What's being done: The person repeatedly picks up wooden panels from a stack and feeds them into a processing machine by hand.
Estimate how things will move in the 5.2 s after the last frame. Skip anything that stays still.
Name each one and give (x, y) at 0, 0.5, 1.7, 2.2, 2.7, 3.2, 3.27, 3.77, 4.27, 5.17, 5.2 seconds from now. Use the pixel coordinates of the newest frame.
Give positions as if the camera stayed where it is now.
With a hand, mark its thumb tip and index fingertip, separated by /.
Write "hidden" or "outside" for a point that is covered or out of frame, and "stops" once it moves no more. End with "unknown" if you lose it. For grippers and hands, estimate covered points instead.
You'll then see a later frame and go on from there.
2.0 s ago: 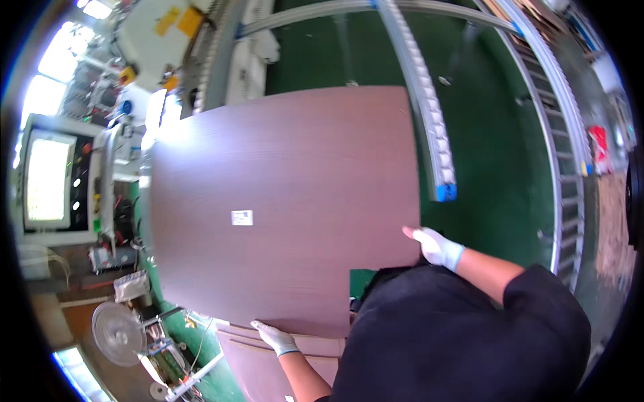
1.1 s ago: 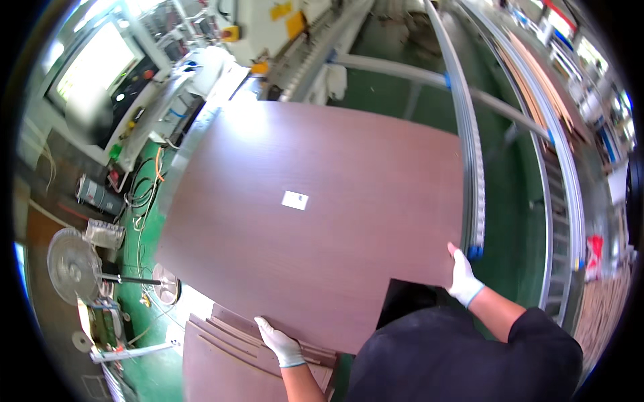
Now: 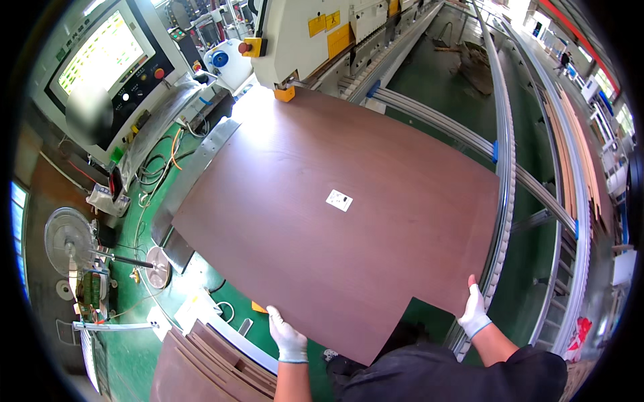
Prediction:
large brown panel with notched corner: (342, 211) (367, 167) (445, 38) stops
wide brown wooden panel: (183, 379) (183, 379) (183, 379) outside outside outside outside (248, 353) (267, 328) (350, 199) (353, 195)
left hand: (269, 307)/(280, 293) (279, 262)/(290, 259) outside outside outside outside outside (239, 399)/(245, 392) (235, 378)/(243, 369) (285, 282)/(305, 275) (288, 277)/(308, 270)
right hand: (474, 275)/(457, 276) (477, 231)/(470, 230) (332, 328)/(332, 326) (338, 323)/(339, 323) (272, 369)/(266, 356) (269, 373)/(286, 365) (277, 367)/(294, 359) (344, 329)/(353, 319) (389, 295)/(382, 291) (398, 241)/(387, 237) (401, 236)/(390, 233)

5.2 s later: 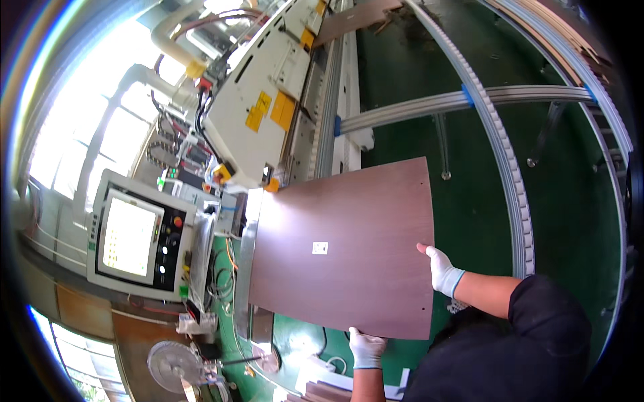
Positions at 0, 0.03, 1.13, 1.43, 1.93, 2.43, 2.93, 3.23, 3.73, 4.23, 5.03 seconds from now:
wide brown wooden panel: (342, 249) (344, 245) (333, 154) stops
long narrow brown panel: outside outside outside outside outside outside outside outside (320, 400) (308, 313) (316, 264)
left hand: (350, 323)/(365, 310) (350, 318)/(365, 305) (368, 368)/(363, 370) (416, 398)/(415, 401) outside/(410, 400) (427, 386)/(437, 373) outside outside outside/(353, 396) (347, 313)/(351, 303) (295, 289)/(310, 291)
right hand: (421, 246)/(413, 246) (422, 240)/(414, 241) (400, 245)/(398, 246) (435, 306)/(436, 305) (433, 312)/(433, 311) (408, 377)/(411, 369) (399, 364)/(403, 361) (403, 315)/(403, 308) (438, 251)/(437, 252) (537, 217)/(528, 215) (539, 243)/(544, 232)

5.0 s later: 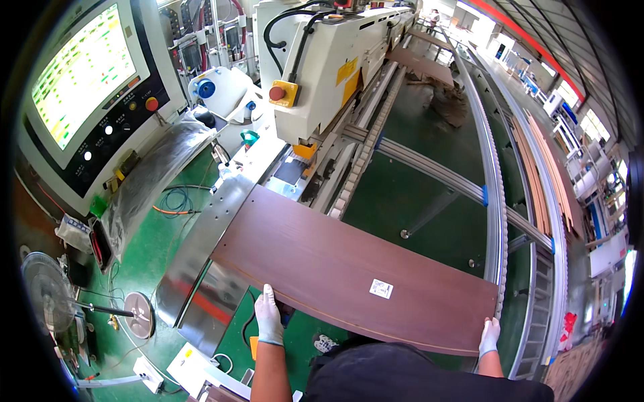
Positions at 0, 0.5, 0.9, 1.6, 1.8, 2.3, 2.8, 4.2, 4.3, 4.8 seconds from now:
long narrow brown panel: (360, 277) (375, 233) (387, 198) (415, 137) stops
left hand: (266, 284)/(281, 293) (289, 250)/(301, 257) (307, 213)/(320, 221) (326, 206)/(322, 212) (321, 252)/(314, 260) outside outside outside outside outside
right hand: (487, 322)/(490, 315) (496, 286)/(493, 289) (496, 260)/(500, 263) (395, 197)/(397, 181) (329, 230)/(321, 220) (296, 266)/(290, 262) (286, 283)/(284, 276) (284, 279)/(281, 271) (283, 279)/(280, 272) (275, 316)/(269, 309)

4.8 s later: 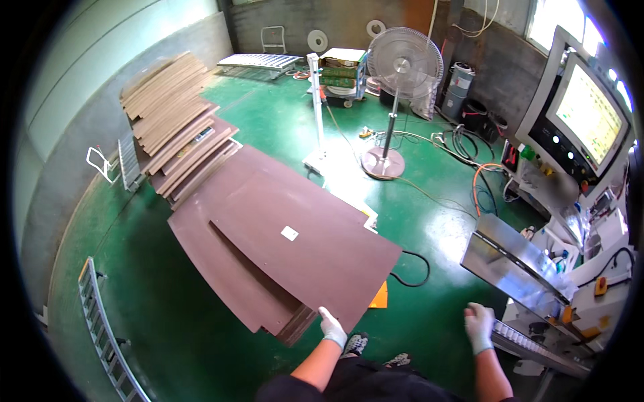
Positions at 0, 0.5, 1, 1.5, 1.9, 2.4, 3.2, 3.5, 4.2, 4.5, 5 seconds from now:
medium rectangular brown panel: (297, 238) (360, 274) (481, 299) (505, 373) (534, 364) (551, 359) hidden hidden hidden hidden hidden
clear water bottle with blue label: hidden hidden hidden hidden hidden hidden hidden hidden (513, 258) (533, 248) (552, 255)
left hand: (319, 306)/(334, 305) (340, 315)/(355, 313) (340, 279)/(358, 278) (452, 326)/(451, 325) (477, 304)/(461, 298) (499, 299)/(491, 312) (534, 325)/(527, 330) (536, 308)/(533, 312) (519, 250)/(514, 244) (531, 239)/(533, 233) (539, 247)/(547, 235)
right hand: (467, 311)/(471, 305) (451, 307)/(446, 303) (503, 373)/(494, 377) outside outside outside outside (520, 396)/(527, 397) (512, 340)/(512, 343) (513, 337)/(513, 343) (527, 329)/(534, 324)

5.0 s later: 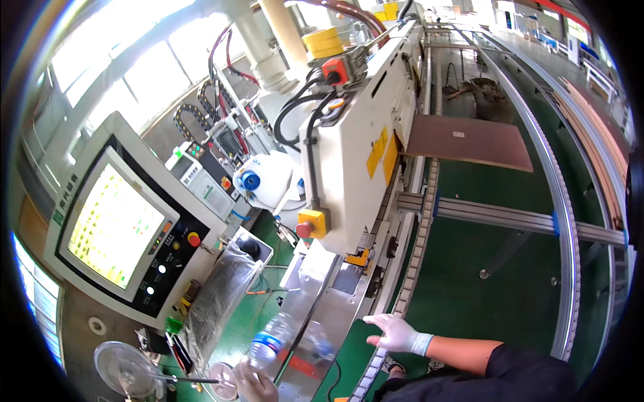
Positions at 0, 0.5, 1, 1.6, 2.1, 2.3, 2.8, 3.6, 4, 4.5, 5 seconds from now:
clear water bottle with blue label: (272, 340) (417, 372) (476, 330) (575, 320) hidden hidden hidden (593, 321) (501, 343) (478, 361) (463, 364)
left hand: (261, 372)/(247, 358) (387, 342)/(394, 344) (474, 308)/(476, 305) (422, 311)/(430, 310) (463, 301)/(470, 303) (484, 291)/(491, 291) (490, 281)/(499, 276) (444, 313)/(454, 302) (458, 327)/(468, 309) (455, 345)/(458, 328) (442, 336)/(449, 334)
right hand: (369, 341)/(366, 317) (435, 381)/(407, 387) (475, 348)/(479, 326) (579, 309)/(602, 282) unknown

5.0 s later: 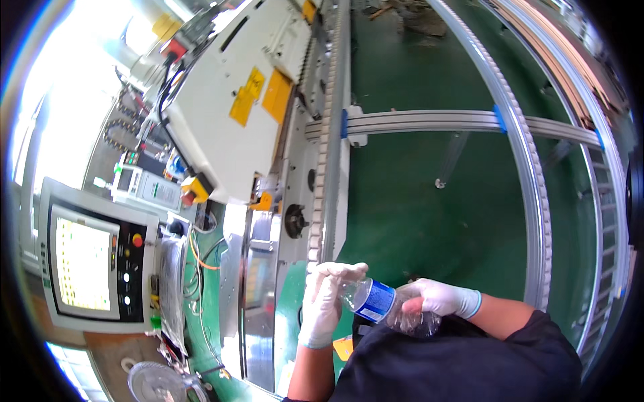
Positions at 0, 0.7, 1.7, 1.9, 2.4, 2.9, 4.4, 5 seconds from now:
clear water bottle with blue label: (385, 305) (288, 292) hidden hidden hidden hidden hidden hidden
left hand: (333, 277)/(347, 273) (251, 306)/(255, 299) (221, 284)/(218, 285) (233, 254)/(229, 253) (249, 218)/(248, 216) (224, 317)/(222, 315) outside outside
right hand: (400, 307)/(385, 303) (316, 262)/(319, 269) (311, 284)/(311, 278) (310, 287)/(310, 282) (308, 285)/(307, 282) (305, 283)/(302, 279) (402, 331)/(401, 330) (394, 374)/(390, 372)

